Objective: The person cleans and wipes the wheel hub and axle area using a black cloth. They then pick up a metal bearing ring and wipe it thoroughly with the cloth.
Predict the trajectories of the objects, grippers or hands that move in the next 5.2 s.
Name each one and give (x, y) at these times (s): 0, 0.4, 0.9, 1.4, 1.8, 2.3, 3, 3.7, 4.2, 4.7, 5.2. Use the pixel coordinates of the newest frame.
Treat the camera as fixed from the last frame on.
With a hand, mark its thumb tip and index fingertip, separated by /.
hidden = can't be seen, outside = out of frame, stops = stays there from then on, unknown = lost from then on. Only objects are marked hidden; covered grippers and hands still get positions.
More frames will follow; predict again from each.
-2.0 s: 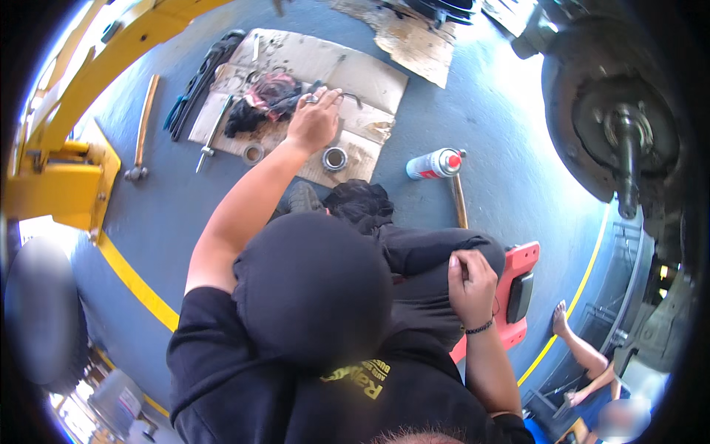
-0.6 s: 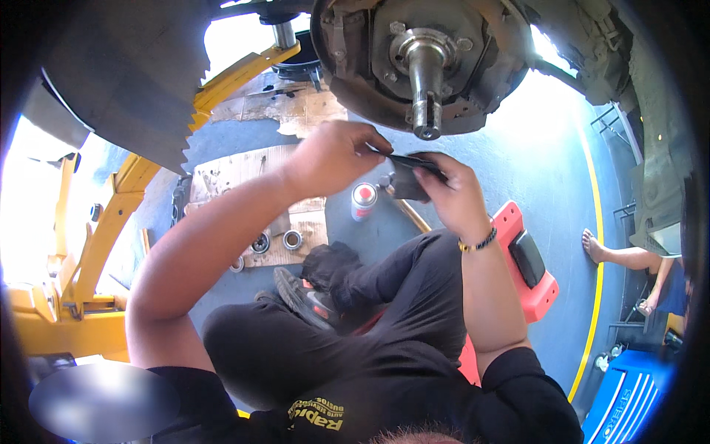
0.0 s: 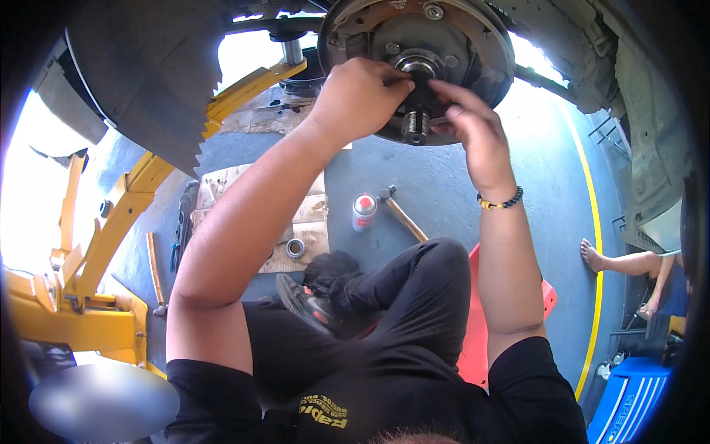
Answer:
dark sandpaper piece: (419, 94) (416, 95) (427, 91) (424, 93) (422, 105) (435, 93) (453, 87) (442, 106) (420, 94) (420, 92) (429, 108)
left hand: (408, 87)/(400, 79) (416, 87)/(412, 80) (419, 97)/(410, 101) (385, 67)/(382, 60) (374, 112)/(360, 104) (374, 107)/(375, 97) (380, 79)/(389, 68) (334, 122)/(339, 122) (325, 141)/(327, 137) (309, 66)/(314, 45) (192, 235)/(191, 126)
right hand: (456, 99)/(436, 90) (400, 67)/(408, 90) (428, 61)/(397, 68) (443, 68)/(414, 70) (410, 78)/(414, 86) (434, 67)/(426, 88) (443, 55)/(432, 74) (435, 78)/(429, 104) (428, 69)/(403, 87) (446, 80)/(416, 75) (430, 76)/(414, 104)

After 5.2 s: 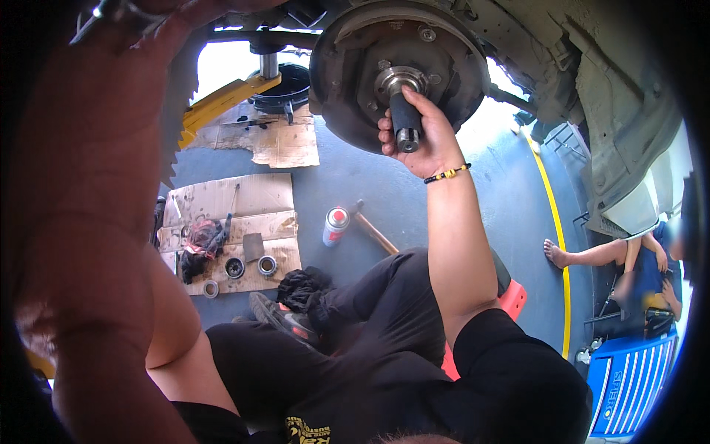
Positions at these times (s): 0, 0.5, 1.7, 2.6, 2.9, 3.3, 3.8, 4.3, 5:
dark sandpaper piece: (405, 114) (400, 101) (388, 100) (390, 112) (382, 121) (366, 129) (370, 124) (385, 119) (385, 117)
left hand: (254, 195)/(282, 71) (353, 90)/(360, 71) (359, 87)/(405, 83) (362, 109)/(395, 85) (359, 104)/(404, 94) (364, 121)/(359, 87) (376, 109)/(361, 87) (381, 104)/(389, 79) (401, 99)/(382, 81)
right hand: (408, 85)/(390, 111) (423, 91)/(390, 83) (393, 166)/(396, 159) (426, 263)/(432, 255) (419, 271)/(422, 262) (421, 273)/(424, 265) (422, 274)/(424, 267) stops

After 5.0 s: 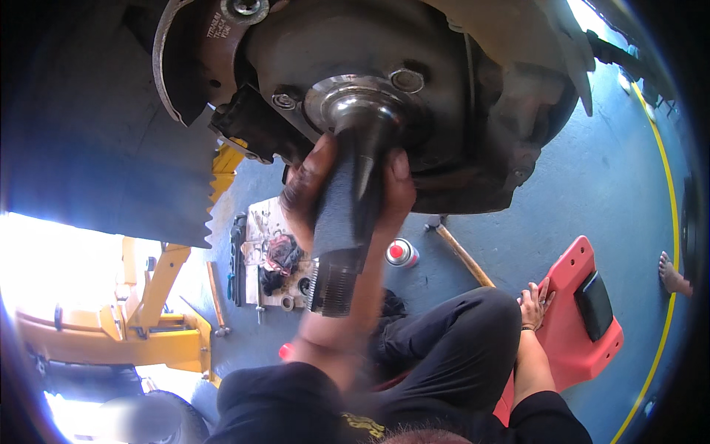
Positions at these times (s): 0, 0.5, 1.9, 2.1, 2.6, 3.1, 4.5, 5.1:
dark sandpaper piece: (352, 200) (352, 178) (337, 255) (347, 241) (343, 217) (356, 217) (337, 196) (342, 184)
left hand: (395, 138)/(329, 127) (395, 139)/(332, 113) (336, 192)/(368, 182) (360, 171)/(377, 169) (370, 162)/(373, 153) (375, 169)/(378, 160) (348, 134)/(329, 128) (389, 135)/(352, 130)

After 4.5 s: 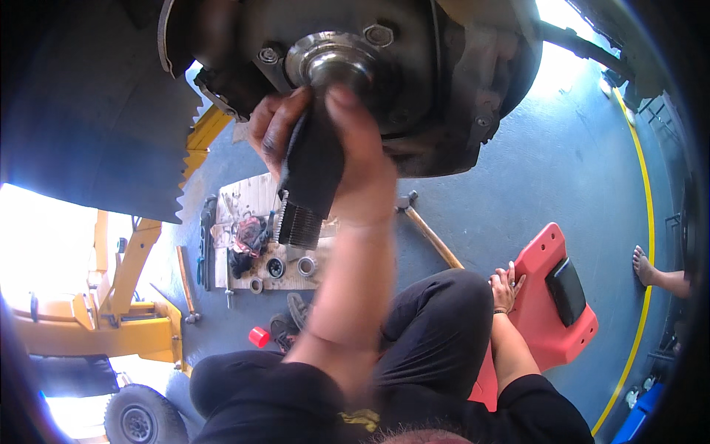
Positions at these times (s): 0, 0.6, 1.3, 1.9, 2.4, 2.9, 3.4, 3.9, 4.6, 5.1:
dark sandpaper piece: (314, 161) (328, 146) (332, 179) (325, 163) (333, 172) (314, 175) (293, 223) (311, 201) stops
black cloth: (345, 289) (345, 289) (345, 289) (345, 289) (345, 289) (345, 289) (345, 289) (345, 289) (199, 158) (390, 94)
left hand: (331, 89)/(314, 84) (368, 96)/(335, 84) (334, 136)/(355, 124) (372, 74)/(327, 83) (353, 136)/(353, 122) (307, 134)/(342, 102) (307, 228)/(294, 214) (337, 291)/(342, 278) (248, 176)/(268, 127) (390, 81)/(381, 83)

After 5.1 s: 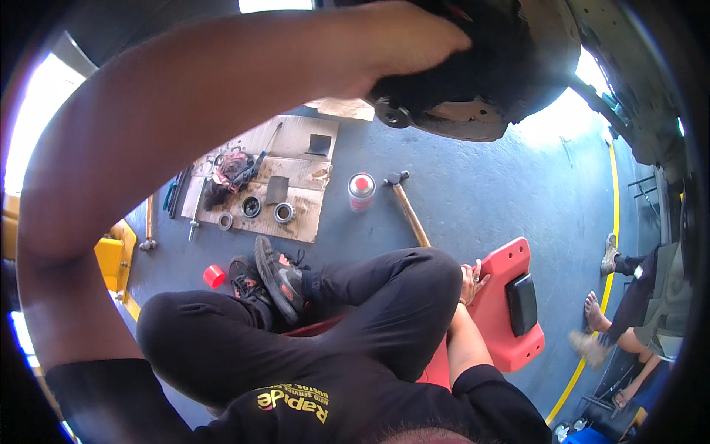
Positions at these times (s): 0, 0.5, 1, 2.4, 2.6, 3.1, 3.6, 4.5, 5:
black cloth: (455, 67) (308, 167) (485, 138) (468, 151) (444, 146) (457, 163) (437, 136) (479, 167) (452, 147)
left hand: (470, 55)/(451, 57) (294, 165)/(318, 142) (473, 169)/(504, 142) (439, 157)/(469, 134) (416, 156)/(436, 139) (416, 170)/(450, 151) (413, 151)/(432, 131) (460, 172)/(476, 128) (429, 165)/(441, 122)

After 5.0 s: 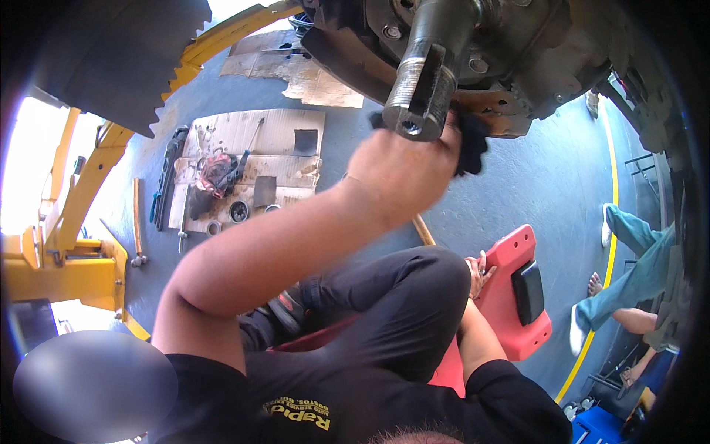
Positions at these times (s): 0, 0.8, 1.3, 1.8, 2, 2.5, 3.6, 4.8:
black cloth: (460, 139) (254, 74) (414, 151) (405, 135) (387, 133) (422, 144) (442, 148) (439, 125)
left hand: (433, 161)/(445, 109) (316, 102)/(323, 88) (375, 145)/(395, 131) (379, 127)/(399, 111) (358, 122)/(378, 115) (386, 133)/(406, 95) (413, 128)/(435, 102) (400, 118)/(432, 95)

